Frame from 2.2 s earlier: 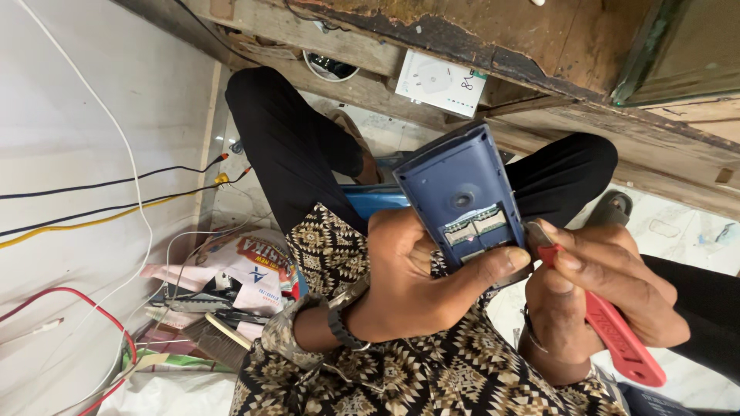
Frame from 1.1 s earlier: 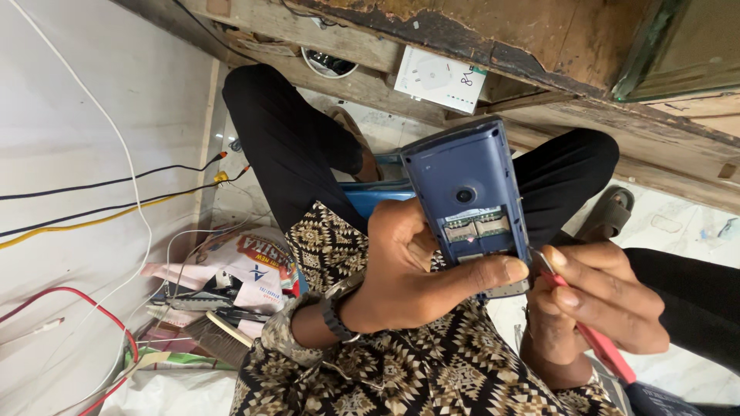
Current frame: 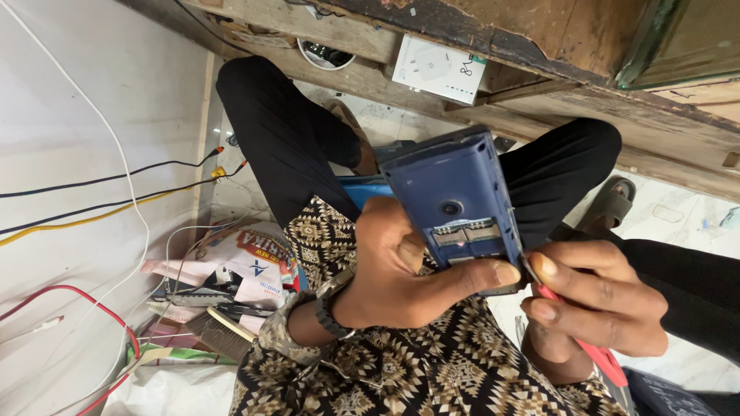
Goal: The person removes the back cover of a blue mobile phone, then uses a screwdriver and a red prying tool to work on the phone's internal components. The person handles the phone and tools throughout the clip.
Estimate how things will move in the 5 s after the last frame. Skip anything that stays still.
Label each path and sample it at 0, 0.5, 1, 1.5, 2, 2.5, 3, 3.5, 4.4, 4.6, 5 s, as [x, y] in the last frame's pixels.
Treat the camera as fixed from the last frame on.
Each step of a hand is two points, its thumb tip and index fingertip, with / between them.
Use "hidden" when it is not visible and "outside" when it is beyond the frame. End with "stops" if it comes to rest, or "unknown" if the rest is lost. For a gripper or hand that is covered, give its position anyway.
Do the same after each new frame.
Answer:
blue mobile phone: [457, 216] [470, 223] [474, 223] [458, 215] [409, 186] [420, 181] [396, 176] [396, 222] [394, 249] [395, 252] [401, 264]
red-handled prying tool: [575, 329] [578, 322] [570, 315] [563, 309] [560, 291] [580, 289] [551, 289] [573, 282] [569, 290] [564, 296] [571, 307]
left hand: [507, 278]/[491, 247] [515, 279]/[497, 247] [516, 279]/[505, 245] [508, 267]/[492, 238] [468, 227]/[456, 196] [468, 221]/[458, 180] [454, 202]/[439, 170] [468, 242]/[445, 191] [464, 239]/[447, 213] [462, 245]/[439, 219] [472, 248]/[449, 218]
right hand: [527, 311]/[540, 291] [522, 291]/[538, 285] [527, 277]/[538, 276] [514, 277]/[532, 271] [516, 265]/[520, 252] [562, 276]/[561, 257] [533, 279]/[534, 248] [558, 268]/[569, 236] [544, 260]/[537, 227] [531, 262]/[513, 231] [550, 279]/[558, 260]

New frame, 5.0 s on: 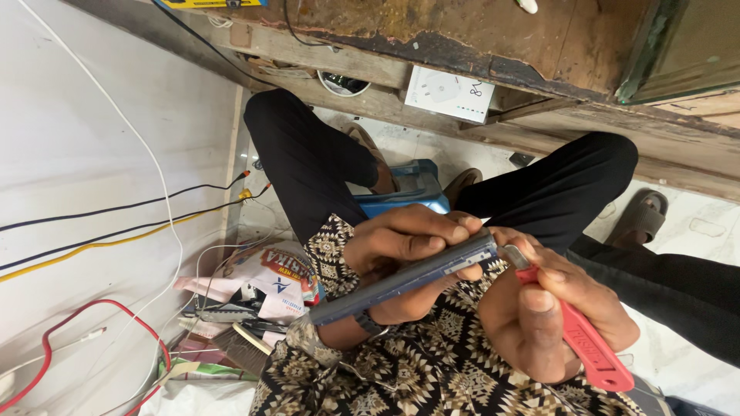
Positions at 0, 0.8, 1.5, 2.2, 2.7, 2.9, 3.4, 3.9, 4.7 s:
blue mobile phone: [405, 278] [407, 278] [407, 261] [402, 256] [394, 236] [392, 240] [405, 243] [401, 234] [405, 236]
red-handled prying tool: [570, 321] [567, 315] [563, 312] [557, 320] [568, 311] [561, 301] stops
left hand: [472, 264]/[449, 236] [477, 268]/[441, 243] [472, 266]/[443, 247] [468, 255]/[440, 238] [458, 240]/[424, 184] [457, 238]/[418, 201] [468, 239]/[431, 206] [463, 225]/[423, 197] [466, 231]/[428, 197]
right hand: [550, 294]/[556, 275] [548, 300]/[555, 282] [543, 297]/[557, 278] [527, 285]/[540, 271] [538, 284]/[549, 259] [537, 277]/[542, 255] [545, 271]/[553, 253] [552, 291]/[549, 259] [548, 279]/[546, 252]

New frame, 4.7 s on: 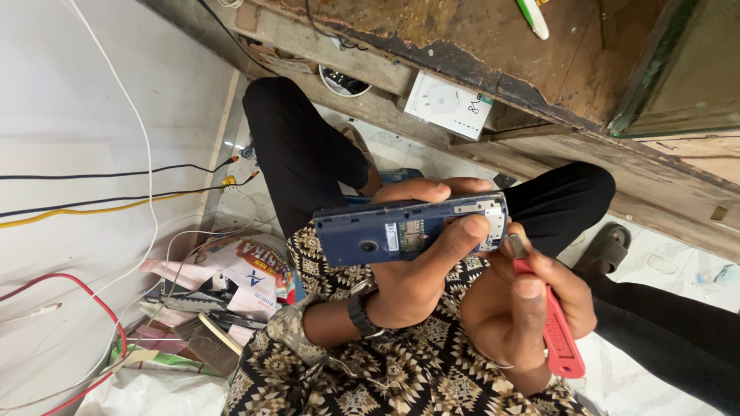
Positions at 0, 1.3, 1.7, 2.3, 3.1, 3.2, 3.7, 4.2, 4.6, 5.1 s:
blue mobile phone: [410, 229] [420, 224] [410, 215] [410, 195] [419, 186] [413, 184] [419, 184] [423, 182] [416, 188] [426, 187]
red-handled prying tool: [549, 310] [536, 306] [532, 308] [539, 298] [476, 349] [476, 348] [481, 349] [483, 346] [478, 347] [485, 351]
left hand: [472, 229]/[437, 193] [482, 223]/[454, 188] [470, 212]/[438, 179] [445, 189]/[433, 153] [331, 152]/[459, 175] [327, 151]/[455, 171] [335, 142]/[464, 174] [346, 137]/[455, 181] [337, 151]/[445, 176] [351, 158]/[457, 184]
right hand: [540, 285]/[541, 259] [527, 277]/[548, 252] [519, 281]/[533, 269] [522, 274]/[537, 251] [433, 315]/[452, 306] [432, 314]/[450, 306] [441, 309]/[454, 300] [442, 304]/[451, 296] [437, 307]/[446, 297] [442, 307]/[455, 295]

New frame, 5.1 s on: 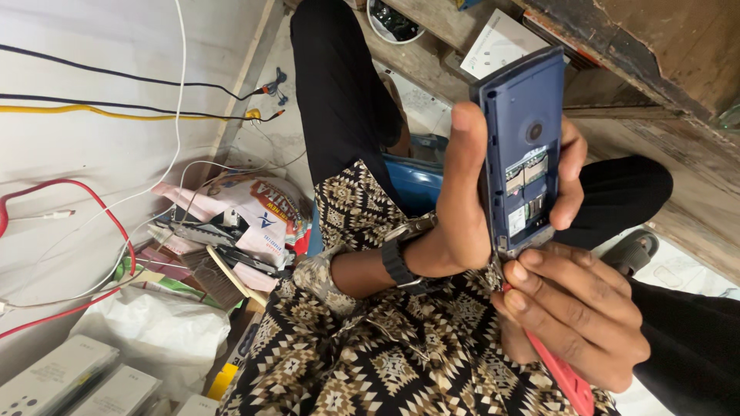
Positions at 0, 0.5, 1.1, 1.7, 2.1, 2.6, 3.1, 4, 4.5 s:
blue mobile phone: [521, 159] [521, 163] [522, 156] [528, 165] [537, 177] [535, 181] [539, 174] [526, 244] [539, 244]
red-handled prying tool: [539, 343] [544, 345] [529, 338] [530, 341] [526, 355] [524, 355] [535, 346] [653, 324] [689, 326]
left hand: [446, 113]/[552, 164] [451, 117]/[547, 166] [457, 103]/[549, 156] [456, 117]/[562, 165] [467, 112]/[583, 169] [459, 130]/[580, 180] [475, 124]/[568, 184] [500, 173]/[587, 240] [520, 166]/[584, 247]
right hand: [493, 292]/[516, 280] [492, 284]/[520, 272] [479, 292]/[499, 280] [479, 298]/[505, 288] [480, 309]/[499, 296] [472, 305]/[499, 293] [484, 270]/[511, 270] [602, 289]/[651, 270] [674, 305]/[687, 278]

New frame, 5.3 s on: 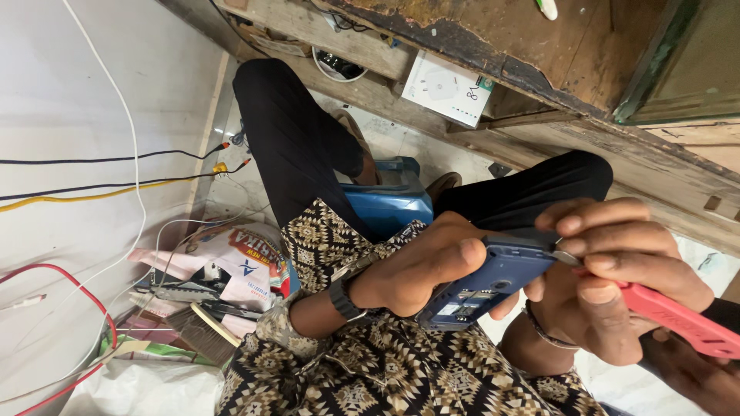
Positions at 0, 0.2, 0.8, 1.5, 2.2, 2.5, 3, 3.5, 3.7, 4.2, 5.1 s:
blue mobile phone: [486, 281] [482, 277] [480, 285] [438, 251] [432, 167] [445, 191] [451, 231] [450, 221] [448, 218] [439, 225] [448, 240]
red-handled prying tool: [652, 306] [649, 305] [645, 312] [547, 246] [603, 229] [690, 255] [680, 303] [663, 322] [663, 309] [684, 293] [656, 325]
left hand: [471, 245]/[519, 301] [470, 242]/[517, 297] [484, 246]/[512, 300] [417, 165]/[483, 242] [474, 190]/[470, 160] [500, 230]/[484, 165] [531, 261]/[519, 208] [536, 264]/[519, 223] [527, 255]/[508, 222] [514, 253]/[488, 205] [532, 276]/[513, 232]
right hand: [604, 281]/[607, 265] [595, 279]/[597, 264] [558, 275]/[573, 258] [482, 205]/[481, 189] [571, 175]/[555, 147] [680, 234]/[649, 174] [643, 304]/[611, 248] [623, 290]/[617, 240] [605, 273]/[603, 230] [647, 282]/[651, 233] [641, 296]/[634, 268]

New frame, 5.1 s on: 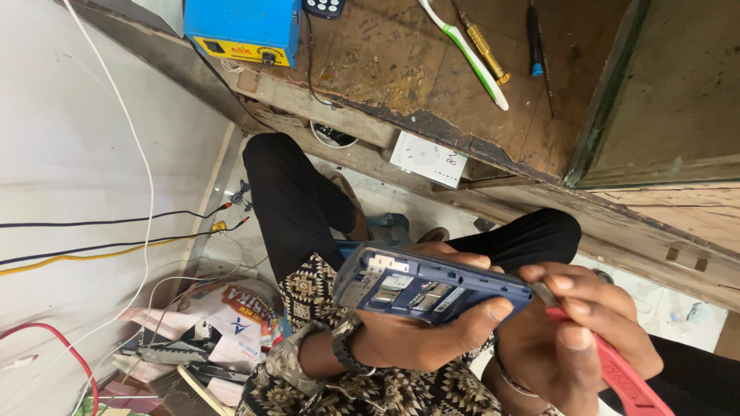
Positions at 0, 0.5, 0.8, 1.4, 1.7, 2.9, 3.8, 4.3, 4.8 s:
blue mobile phone: [428, 287] [432, 291] [431, 291] [432, 288] [428, 286] [440, 281] [467, 291] [456, 275] [463, 283]
red-handled prying tool: [604, 361] [608, 347] [604, 349] [594, 344] [597, 347] [588, 344] [581, 320] [594, 335] [593, 341]
left hand: [500, 318]/[481, 279] [502, 319]/[488, 291] [504, 319]/[495, 294] [503, 314]/[492, 289] [498, 315]/[497, 300] [505, 308]/[490, 275] [515, 313]/[503, 280] [513, 309]/[505, 286] [519, 323]/[512, 299]
right hand: [589, 335]/[583, 310] [593, 331]/[574, 303] [587, 327]/[568, 298] [569, 329]/[563, 307] [575, 322]/[556, 294] [561, 326]/[560, 313] [555, 297]/[545, 273] [564, 321]/[568, 307] [574, 318]/[557, 295]

